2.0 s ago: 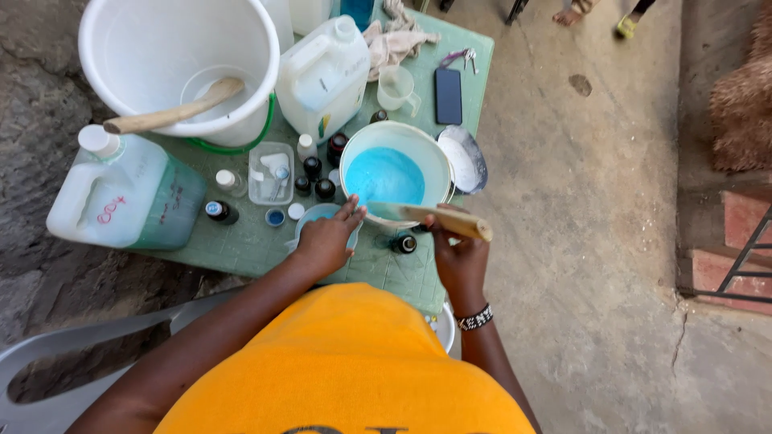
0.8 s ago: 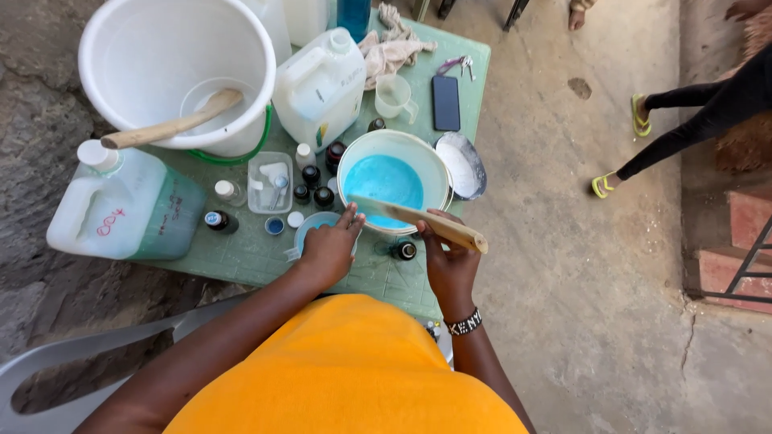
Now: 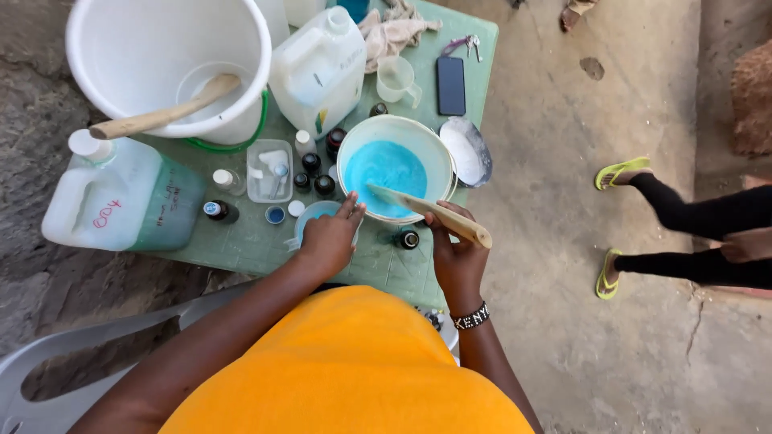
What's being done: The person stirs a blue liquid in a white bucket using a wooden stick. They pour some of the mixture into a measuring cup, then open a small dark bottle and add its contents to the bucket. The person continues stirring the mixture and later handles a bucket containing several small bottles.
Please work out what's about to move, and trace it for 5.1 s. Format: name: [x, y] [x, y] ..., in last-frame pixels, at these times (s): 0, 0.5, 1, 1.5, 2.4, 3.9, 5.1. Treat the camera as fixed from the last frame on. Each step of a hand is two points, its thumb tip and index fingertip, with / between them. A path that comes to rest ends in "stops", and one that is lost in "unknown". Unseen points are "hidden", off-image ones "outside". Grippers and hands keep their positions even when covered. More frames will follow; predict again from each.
wooden stirring stick with blue-stained tip: [428, 211] [427, 199] [442, 209] [420, 203] [418, 201] [431, 209] [405, 229]
right hand: [429, 217]/[436, 208] [431, 204]/[439, 191] [443, 211]/[449, 198] [425, 212]/[432, 199] [422, 212]/[428, 199] [429, 217]/[435, 205] [420, 231]/[410, 216]

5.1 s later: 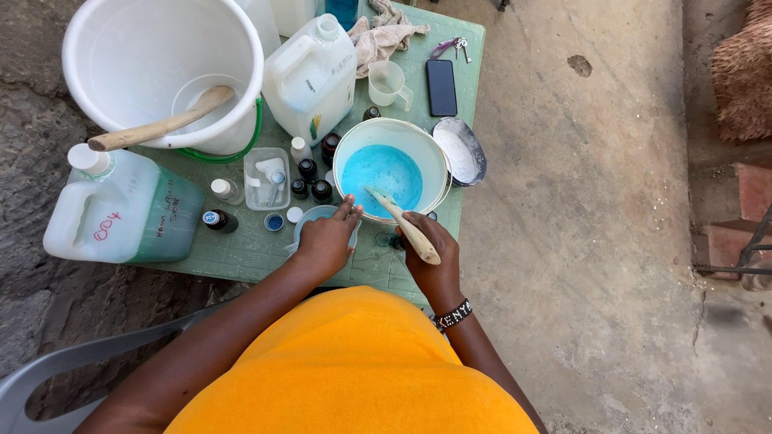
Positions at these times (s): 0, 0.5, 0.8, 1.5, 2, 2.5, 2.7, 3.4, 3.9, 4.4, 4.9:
wooden stirring stick with blue-stained tip: [403, 224] [399, 226] [400, 225] [410, 235] [403, 233] [403, 233] [403, 233] [403, 233] [403, 233] [411, 220] [420, 188]
left hand: [349, 249]/[359, 209] [348, 249]/[360, 208] [347, 248]/[360, 208] [316, 215]/[327, 197] [253, 259]/[263, 253] [270, 293]/[270, 253] [270, 293]/[271, 253] [258, 266]/[267, 259] [270, 294]/[271, 258] [291, 272]/[280, 249] [307, 273]/[298, 251]
right hand: [417, 223]/[406, 208] [401, 244]/[393, 233] [405, 243]/[398, 217] [404, 245]/[412, 223] [443, 247]/[449, 231] [462, 218]/[459, 238] [461, 213]/[456, 234] [461, 225]/[448, 243] [475, 248]/[471, 244] [374, 230]/[383, 224] [400, 193]/[409, 195]

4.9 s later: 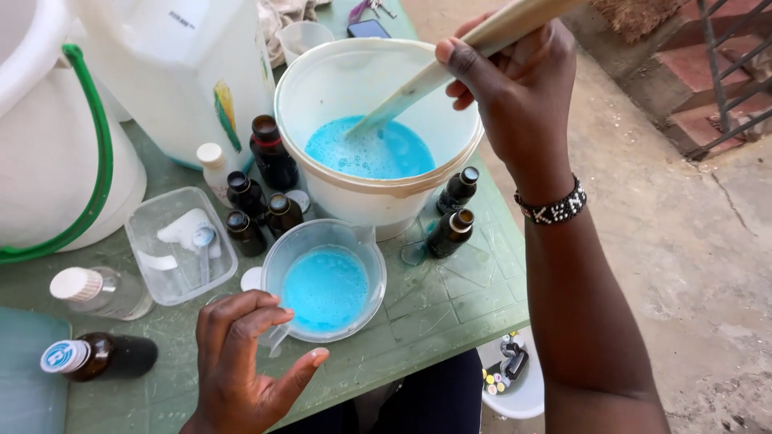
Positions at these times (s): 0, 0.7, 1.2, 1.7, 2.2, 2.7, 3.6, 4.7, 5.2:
wooden stirring stick with blue-stained tip: [452, 66] [478, 100] [484, 96] [477, 127] [469, 147] [463, 128] [452, 163] stops
small dark bottle with amber rim: [450, 234] [450, 234] [450, 234] [450, 234] [450, 234] [450, 234] [455, 225] [478, 136] [483, 140]
left hand: [323, 348]/[286, 312] [290, 356]/[262, 323] [281, 352]/[264, 317] [282, 356]/[271, 319] [286, 345]/[274, 315] [275, 355]/[261, 315] [291, 350]/[267, 315] stops
right hand: [437, 42]/[457, 42] [451, 90]/[468, 104] [456, 92]/[472, 96] [428, 105]/[440, 120] [426, 111]/[436, 131] [418, 123]/[437, 129] [441, 247]/[477, 220] [473, 162]/[478, 151] [480, 188]/[485, 166]

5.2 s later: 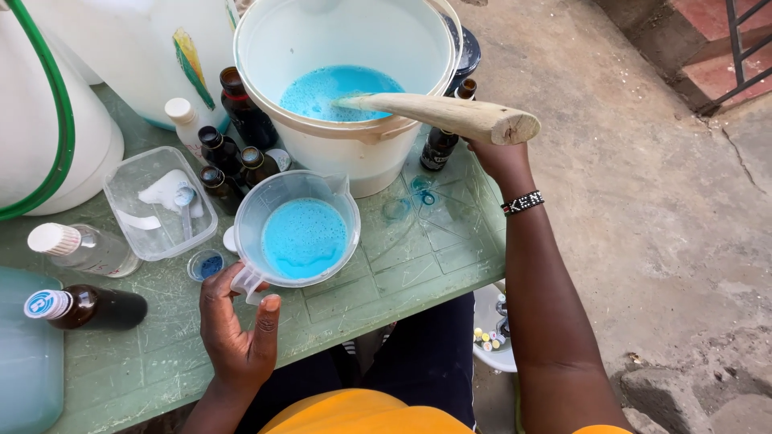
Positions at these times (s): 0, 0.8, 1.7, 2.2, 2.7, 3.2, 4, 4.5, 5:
wooden stirring stick with blue-stained tip: [422, 110] [422, 110] [422, 110] [422, 110] [422, 110] [422, 110] [534, 103] [509, 140] [549, 111]
white bucket of blue liquid: [346, 84] [346, 84] [352, 95] [357, 101] [390, 144] [406, 163] stops
clear measuring jug of blue liquid: [297, 230] [300, 230] [290, 249] [258, 283] [252, 288] [249, 293] [248, 291] [247, 298] [247, 298]
small dark bottle with amber rim: [466, 92] [436, 128] hidden hidden hidden hidden hidden hidden hidden
left hand: [270, 298]/[243, 265] [266, 300]/[251, 272] [252, 304]/[257, 321] [206, 337]/[213, 351] [197, 338]/[199, 354] [193, 342]/[193, 364] [192, 343]/[153, 315] [202, 360]/[152, 360] [283, 386]/[249, 390]
right hand: [463, 143]/[468, 120] [437, 160]/[454, 144] [427, 111]/[420, 123] [432, 130]/[417, 119] [487, 185]/[473, 186] [496, 254]/[537, 211] [482, 121]/[511, 122] [454, 162]/[468, 144] [528, 93]/[568, 78]

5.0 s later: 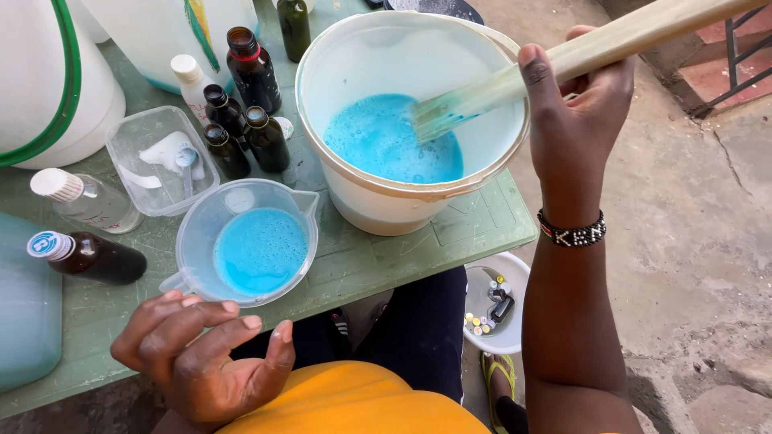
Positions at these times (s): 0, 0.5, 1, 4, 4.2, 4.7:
wooden stirring stick with blue-stained tip: [549, 68] [540, 82] stops
left hand: [281, 324]/[248, 325] [365, 344]/[366, 349] [404, 282]/[404, 250] [410, 290]/[397, 236] [411, 288]/[398, 234] [408, 284]/[397, 232]
right hand: [530, 49]/[569, 36] [612, 107]/[608, 103] [628, 235]/[621, 243] unknown

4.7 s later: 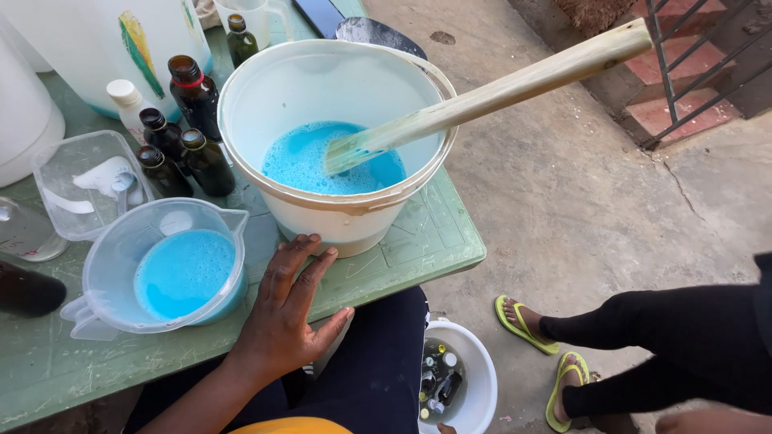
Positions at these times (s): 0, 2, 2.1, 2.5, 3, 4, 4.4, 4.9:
white bucket holding small bottles and caps: [450, 380] hidden [541, 281] [701, 152] outside outside outside outside
dark oval bowl of white powder: [381, 36] [381, 36] [381, 36] [381, 36] [381, 36] outside outside outside
left hand: [352, 308]/[335, 252] [353, 326]/[359, 298] [373, 322]/[382, 299] [456, 187]/[464, 158] outside outside outside [156, 126]/[271, 183]

